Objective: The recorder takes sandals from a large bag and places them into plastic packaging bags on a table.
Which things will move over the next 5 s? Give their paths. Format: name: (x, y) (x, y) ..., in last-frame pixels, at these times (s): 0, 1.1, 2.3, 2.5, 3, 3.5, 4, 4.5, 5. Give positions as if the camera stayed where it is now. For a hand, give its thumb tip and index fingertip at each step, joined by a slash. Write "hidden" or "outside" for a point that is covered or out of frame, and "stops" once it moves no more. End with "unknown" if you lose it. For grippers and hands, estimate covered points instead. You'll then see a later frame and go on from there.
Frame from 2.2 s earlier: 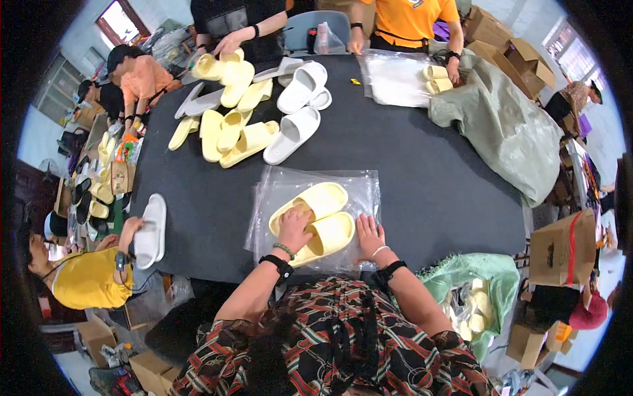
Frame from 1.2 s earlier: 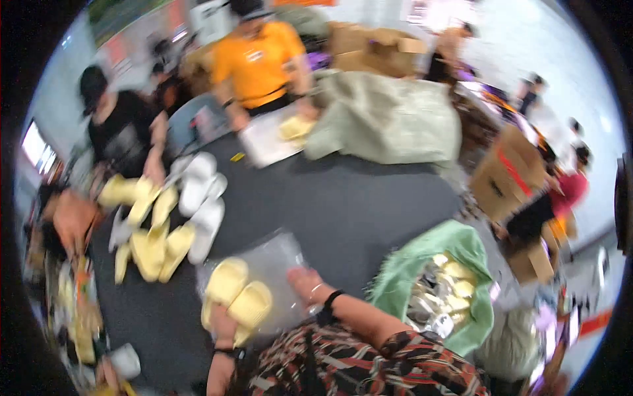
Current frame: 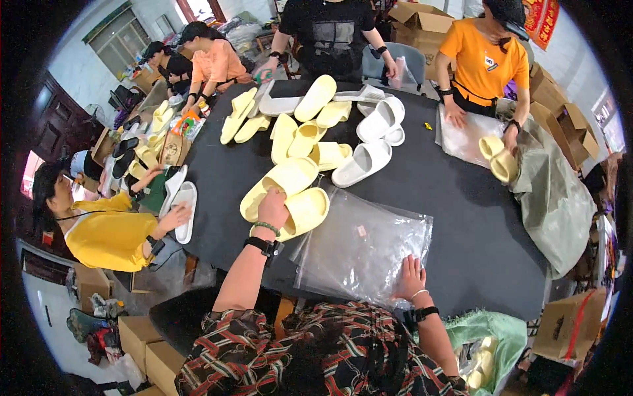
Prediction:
pair of yellow sandals: (285, 198) (270, 150) (265, 155) stops
stack of clear plastic bags: (364, 247) (364, 247) (365, 249) (371, 251) (371, 255) (364, 261) stops
left hand: (282, 203)/(283, 200) (284, 164)/(278, 159) (333, 236)/(315, 218) (343, 228)/(328, 197) (365, 238)/(372, 206) (346, 233)/(342, 213) (342, 227)/(341, 192) (333, 229)/(323, 194) (330, 229)/(322, 193)
right hand: (392, 300)/(408, 258) (391, 298)/(406, 258) (399, 272)/(419, 264) (404, 280)/(422, 271) (401, 246)/(418, 210) (404, 255)/(412, 231) (409, 245)/(426, 218) (404, 262)/(411, 232) (394, 255)/(396, 247)

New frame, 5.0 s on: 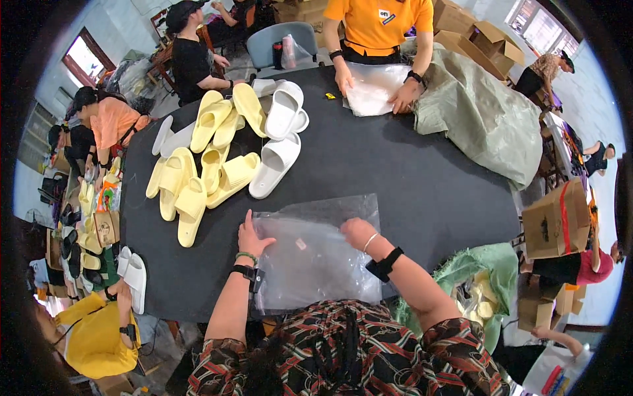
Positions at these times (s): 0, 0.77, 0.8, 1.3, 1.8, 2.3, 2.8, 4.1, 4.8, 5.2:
stack of clear plastic bags: (316, 254) (306, 246) (309, 247) (319, 255) (316, 250) (316, 253) (323, 249) (321, 205) (305, 239) (312, 250)
left hand: (272, 241)/(249, 210) (258, 238)/(236, 219) (259, 239)/(237, 221) (279, 249)/(264, 251) (284, 260)/(264, 257) (290, 269)/(272, 263) (295, 267)/(287, 268) (292, 245)/(280, 235) (286, 271)/(275, 265) (281, 277)/(273, 274)
right hand: (346, 240)/(344, 231) (342, 204)/(341, 193) (342, 206)/(341, 195) (353, 223)/(349, 199) (351, 222)/(356, 209) (355, 233)/(343, 198) (358, 223)/(347, 195) (335, 178)/(336, 170) (312, 226)/(293, 193) (346, 274)/(323, 241)

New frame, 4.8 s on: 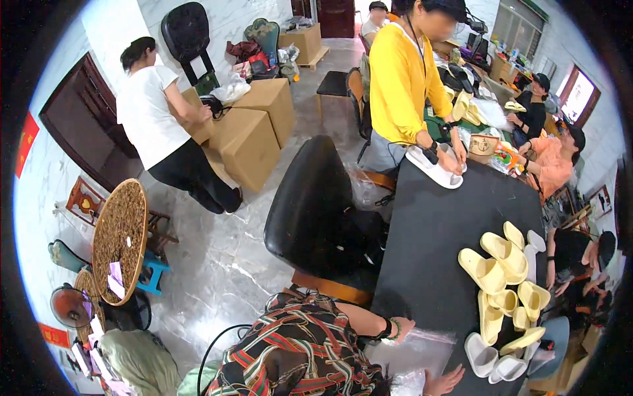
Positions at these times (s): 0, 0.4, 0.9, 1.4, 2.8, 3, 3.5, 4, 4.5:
stack of clear plastic bags: (415, 361) (403, 364) (401, 372) stops
left hand: (399, 338)/(407, 329) (397, 333)/(400, 324) (391, 331)/(401, 320) (376, 359)/(406, 367) (371, 361)/(392, 372) (373, 359)/(395, 371) (386, 352)/(405, 355) (401, 361)/(409, 360) (397, 369)/(405, 368)
right hand: (426, 374)/(458, 368) (369, 383)/(406, 375) outside outside (352, 391)/(386, 390) (358, 391)/(385, 392) outside outside outside

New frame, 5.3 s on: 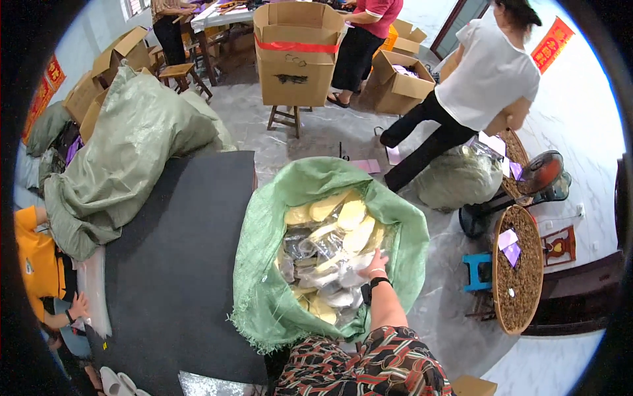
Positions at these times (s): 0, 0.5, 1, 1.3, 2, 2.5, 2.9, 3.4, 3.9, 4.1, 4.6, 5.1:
pair of white sandals: (348, 273) (355, 277) (341, 281) (208, 325) outside outside outside outside outside stops
clear plastic sandal bag: (346, 274) (352, 278) (342, 287) (214, 329) outside outside outside outside outside stops
left hand: (229, 382)/(220, 379) (227, 386)/(217, 382) outside outside outside outside outside outside outside outside outside outside
right hand: (356, 272)/(379, 249) (344, 289)/(350, 265) (338, 296)/(322, 276) (234, 340)/(217, 339) (215, 384)/(200, 384) (218, 382)/(218, 374) (241, 382)/(243, 376) (248, 382)/(238, 372) (256, 386)/(243, 377) (264, 383)/(251, 371) (261, 381)/(257, 374) (226, 373)/(232, 365)

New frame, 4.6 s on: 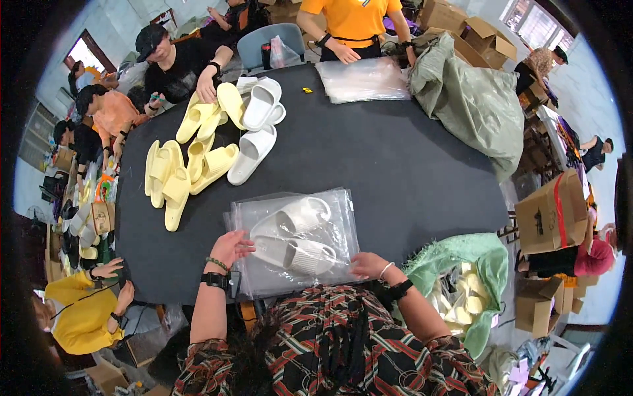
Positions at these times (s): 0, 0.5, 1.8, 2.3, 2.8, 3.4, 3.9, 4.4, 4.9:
pair of white sandals: (294, 237) (296, 238) (305, 238) (307, 238) (311, 238) (310, 238) (253, 245) (209, 237) (315, 244)
left hand: (241, 231)/(247, 234) (246, 240)/(251, 243) (259, 278)/(264, 270) (265, 236)/(271, 228) (295, 257)/(300, 229) (313, 247)/(305, 239) (246, 254)/(245, 250) (206, 243)/(199, 243) (316, 250)/(308, 243)
right hand: (352, 272)/(351, 265) (351, 236)/(357, 241) (369, 272)/(369, 242) (360, 265)/(349, 219) unknown

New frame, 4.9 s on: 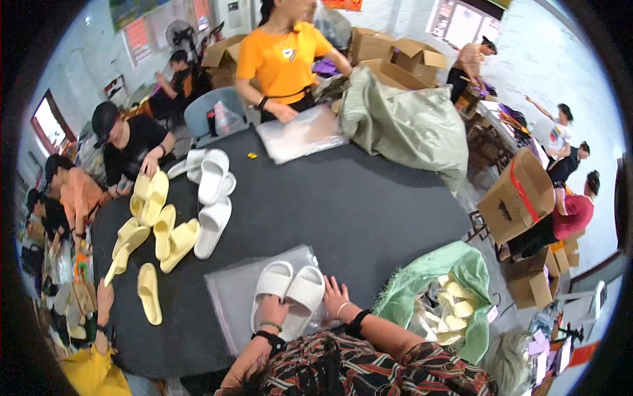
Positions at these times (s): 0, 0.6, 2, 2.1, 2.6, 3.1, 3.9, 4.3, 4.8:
pair of white sandals: (287, 299) (252, 301) (254, 286) (227, 296) (228, 310) (216, 310) (127, 302) (136, 295) hidden
left hand: (289, 304)/(280, 300) (245, 304)/(242, 300) (252, 288)/(249, 287) (225, 295)/(221, 294) (231, 308)/(226, 307) (225, 308)/(220, 307) (129, 307)/(124, 306) (279, 317)/(269, 292) (285, 322)/(286, 291)
right hand: (326, 321)/(322, 285) (325, 324)/(321, 282) (334, 319)/(326, 286) (333, 321)/(323, 286) (335, 319)/(325, 284) (338, 317)/(328, 284) (328, 318)/(315, 290) unknown

